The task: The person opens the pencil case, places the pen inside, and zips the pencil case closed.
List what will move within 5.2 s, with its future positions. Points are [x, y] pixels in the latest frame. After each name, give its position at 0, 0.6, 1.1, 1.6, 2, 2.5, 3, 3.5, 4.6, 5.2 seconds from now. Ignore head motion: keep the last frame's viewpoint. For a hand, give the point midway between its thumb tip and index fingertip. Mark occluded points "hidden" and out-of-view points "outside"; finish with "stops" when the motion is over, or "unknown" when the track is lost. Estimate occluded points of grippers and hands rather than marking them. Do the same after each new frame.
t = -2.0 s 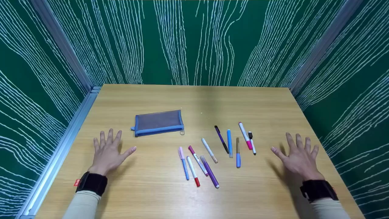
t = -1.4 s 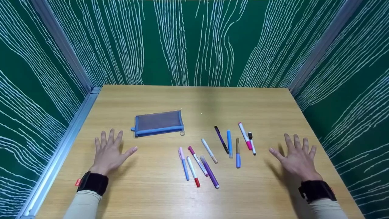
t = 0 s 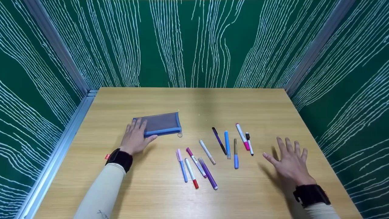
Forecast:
blue mesh pencil case: [157, 125] [157, 124] [156, 126] [155, 131] [153, 134] [152, 142] [151, 148] [154, 153] [161, 164] [163, 164]
left hand: [159, 127] [163, 127] [162, 130] [161, 136] [161, 138] [162, 142] [161, 147] [165, 152] [170, 160] [171, 164]

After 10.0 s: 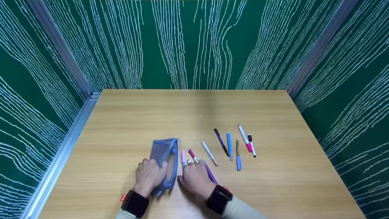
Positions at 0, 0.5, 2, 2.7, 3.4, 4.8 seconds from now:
blue pen with pink cap: [184, 166] [183, 166] [164, 162] [155, 161] stops
right hand: [192, 174] [193, 172] [174, 168] [172, 169] [177, 164] [202, 171]

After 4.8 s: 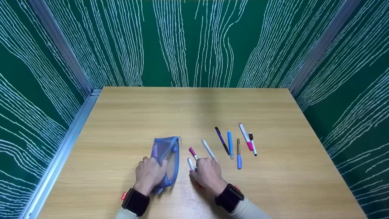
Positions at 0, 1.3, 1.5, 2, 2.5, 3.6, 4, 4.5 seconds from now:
white marker with red cap: [194, 172] [194, 172] [194, 172] [190, 170] [188, 167] [177, 162] [170, 164] [166, 164]
right hand: [202, 170] [204, 170] [204, 170] [199, 170] [195, 165] [184, 160] [177, 162] [173, 162]

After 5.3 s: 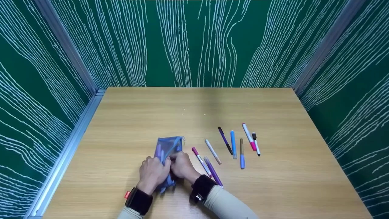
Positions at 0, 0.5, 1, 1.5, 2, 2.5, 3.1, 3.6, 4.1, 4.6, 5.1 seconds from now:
white marker with magenta cap: [202, 162] [202, 162] [202, 162] [202, 162] [202, 162] [201, 159] [200, 159] [198, 160] [193, 160] [186, 161] [180, 162]
right hand: [175, 160] [179, 159] [192, 158] [206, 159] [210, 161] [212, 159] [213, 159] [210, 159] [200, 159] [193, 160] [187, 159]

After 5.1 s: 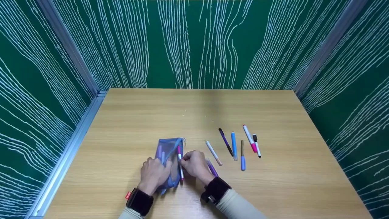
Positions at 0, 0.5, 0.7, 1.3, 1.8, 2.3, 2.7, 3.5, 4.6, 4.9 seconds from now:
white marker with magenta cap: [181, 164] [172, 165] [171, 164] hidden hidden hidden hidden hidden hidden hidden
right hand: [188, 160] [179, 162] [178, 163] [175, 163] [177, 161] [185, 159] [194, 157] [215, 158] [224, 171] [221, 169]

